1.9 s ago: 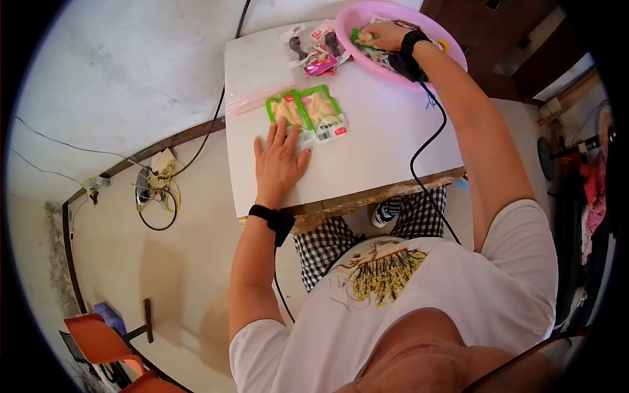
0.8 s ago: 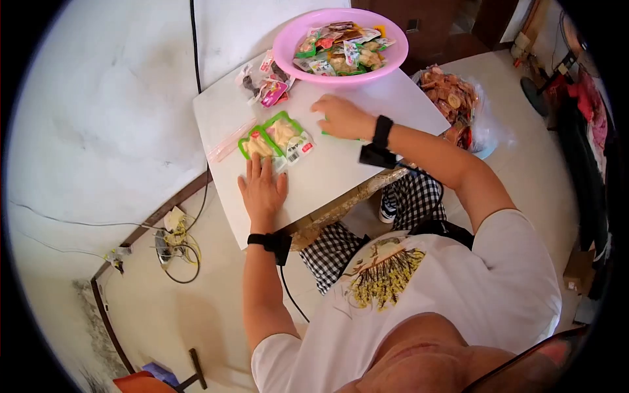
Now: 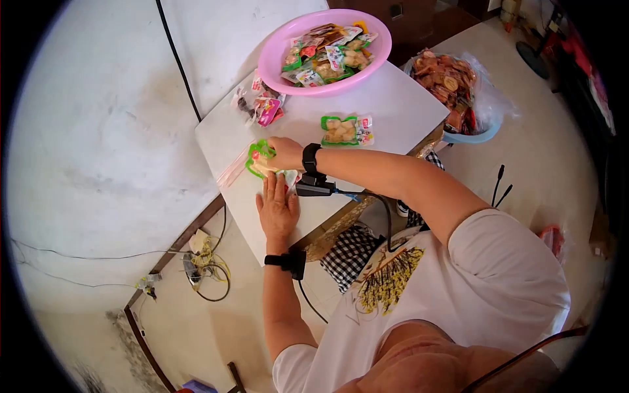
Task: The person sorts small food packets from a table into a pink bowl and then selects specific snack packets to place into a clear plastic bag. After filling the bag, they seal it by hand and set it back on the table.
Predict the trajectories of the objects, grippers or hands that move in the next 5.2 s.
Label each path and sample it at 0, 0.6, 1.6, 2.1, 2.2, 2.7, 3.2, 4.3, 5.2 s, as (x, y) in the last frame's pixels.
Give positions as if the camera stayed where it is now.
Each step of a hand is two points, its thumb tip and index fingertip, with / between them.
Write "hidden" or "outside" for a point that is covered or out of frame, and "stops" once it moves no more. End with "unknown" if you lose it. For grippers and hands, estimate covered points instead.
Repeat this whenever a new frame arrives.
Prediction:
green-edged packet of pale snack strips: (261, 162) (272, 59) (277, 72) stops
green-edged packet of pale snack strips: (278, 163) (284, 57) (298, 65) stops
green butterfly-shaped snack packet: (347, 131) (347, 131) (347, 131) (347, 131) (347, 131) (347, 131) (347, 131) (333, 124) (297, 147)
green butterfly-shaped snack packet: hidden hidden hidden (298, 32) (297, 31) (295, 113) (309, 139) (309, 161) (274, 162)
left hand: (293, 196)/(278, 174) (293, 196)/(270, 177) (288, 194)/(271, 180) (288, 196)/(272, 181) (288, 196)/(272, 182) (290, 195)/(274, 184) (289, 195)/(273, 184) (282, 195)/(271, 185) (312, 181)/(296, 167)
right hand: (258, 164)/(269, 151) (271, 52)/(279, 53) (294, 40)/(295, 39) (292, 28)/(297, 23) (292, 21)/(300, 19) (297, 95)/(300, 99) (307, 135)/(315, 134) (343, 143)/(333, 131) (309, 160)/(291, 142)

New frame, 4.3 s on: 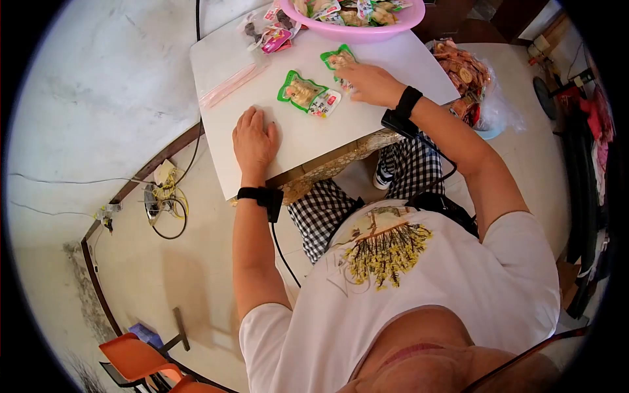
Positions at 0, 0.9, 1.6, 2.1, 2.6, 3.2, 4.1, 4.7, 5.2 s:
green butterfly-shaped snack packet: (344, 67) (300, 77) stops
green butterfly-shaped snack packet: (309, 94) (270, 88) stops
green butterfly-shaped snack packet: hidden hidden (360, 2) outside (332, 50) (319, 62) stops
green butterfly-shaped snack packet: hidden (355, 18) (355, 18) (355, 18) (355, 18) (355, 18) (346, 16) (393, 68) (369, 77)
left hand: (269, 124)/(259, 112) (305, 116)/(292, 98) (325, 124)/(310, 106) stops
right hand: (350, 86)/(343, 72) (309, 93)/(296, 70) (376, 6)/(365, 2) outside (343, 53)/(347, 50) (356, 9)/(354, 8) (364, 22)/(353, 8) (402, 65)/(384, 53) (377, 79)/(368, 57)

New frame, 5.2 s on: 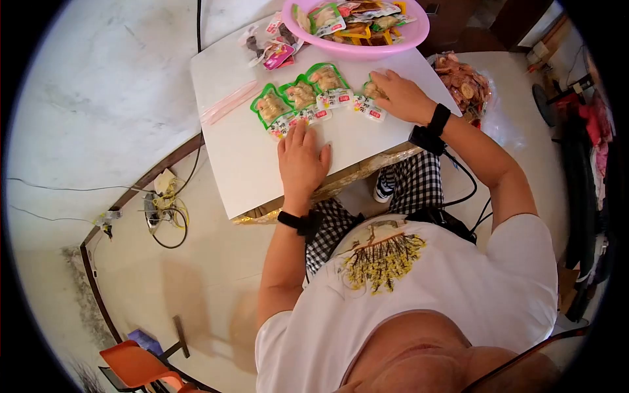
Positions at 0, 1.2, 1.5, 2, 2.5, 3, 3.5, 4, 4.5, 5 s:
green butterfly-shaped snack packet: (374, 97) (345, 104) stops
clear plastic zip bag: (222, 79) (228, 79) (226, 75) (228, 76) (228, 86) (302, 98) (387, 102) (419, 104) (387, 107) (396, 109)
left hand: (326, 146)/(313, 132) (223, 95)/(223, 96) (221, 93)/(220, 93) (225, 91)/(221, 95) (201, 91)/(201, 91) (319, 138)/(314, 141) (383, 132)/(380, 130) (418, 137)/(425, 130) (280, 114)/(255, 112) (263, 127)/(258, 124)
right hand: (381, 100)/(373, 76) (423, 127)/(417, 110) (419, 128)/(414, 111) (434, 141)/(430, 124) (413, 134)/(407, 120) (339, 138)/(334, 136) (404, 141)/(401, 145) (434, 142)/(436, 137) (413, 142)/(414, 135) (416, 141)/(419, 139)

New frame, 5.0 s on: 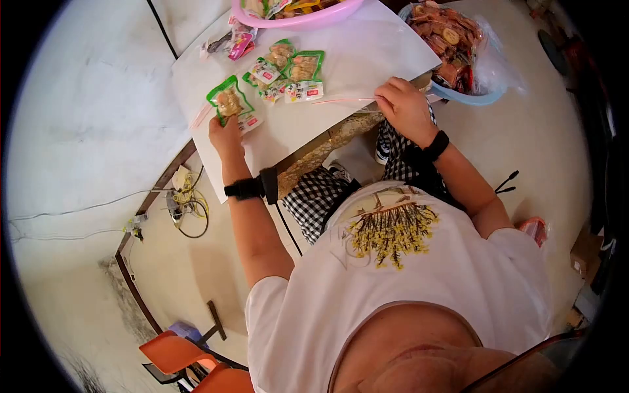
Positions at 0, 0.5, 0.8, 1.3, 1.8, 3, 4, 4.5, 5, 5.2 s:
green butterfly-shaped snack packet: (233, 104) (346, 135) (350, 119) (354, 82) (356, 55) stops
green butterfly-shaped snack packet: (305, 76) (305, 76) (305, 76) (305, 76) (305, 76) (302, 71) (333, 144) (383, 82) (394, 56) (394, 56)
clear plastic zip bag: (351, 69) (354, 69) (361, 65) (365, 80) (368, 82) (363, 76) (365, 80) (379, 71) (381, 68) (375, 72)
left hand: (235, 115)/(231, 113) (330, 138)/(334, 132) (339, 122)/(343, 115) (348, 95)/(349, 84) (352, 128)/(345, 112) (318, 82)/(306, 72) (319, 151)/(322, 136) (379, 97)/(379, 76) (383, 134)/(387, 113) (348, 113)/(331, 82)
right hand: (380, 98)/(383, 96) (383, 98)/(384, 94) (388, 98)/(385, 93) (370, 134)/(366, 130) (383, 121)/(384, 117) (396, 119)/(391, 111) (389, 117)/(388, 111) (393, 119)/(390, 111) (399, 118)/(400, 112) (397, 115)/(397, 111)

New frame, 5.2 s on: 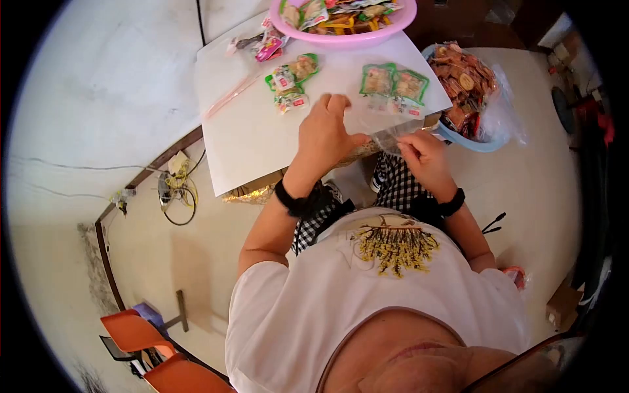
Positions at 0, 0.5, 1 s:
green butterfly-shaped snack packet: (376, 85) (319, 140) hidden
green butterfly-shaped snack packet: (409, 92) (359, 145) hidden
clear plastic zip bag: (390, 103) (323, 118) (204, 122)
left hand: (358, 136)/(348, 104) (274, 103)/(274, 100) (181, 144)/(182, 136)
right hand: (401, 146)/(403, 143) (372, 66)/(378, 65) (218, 112)/(219, 107)

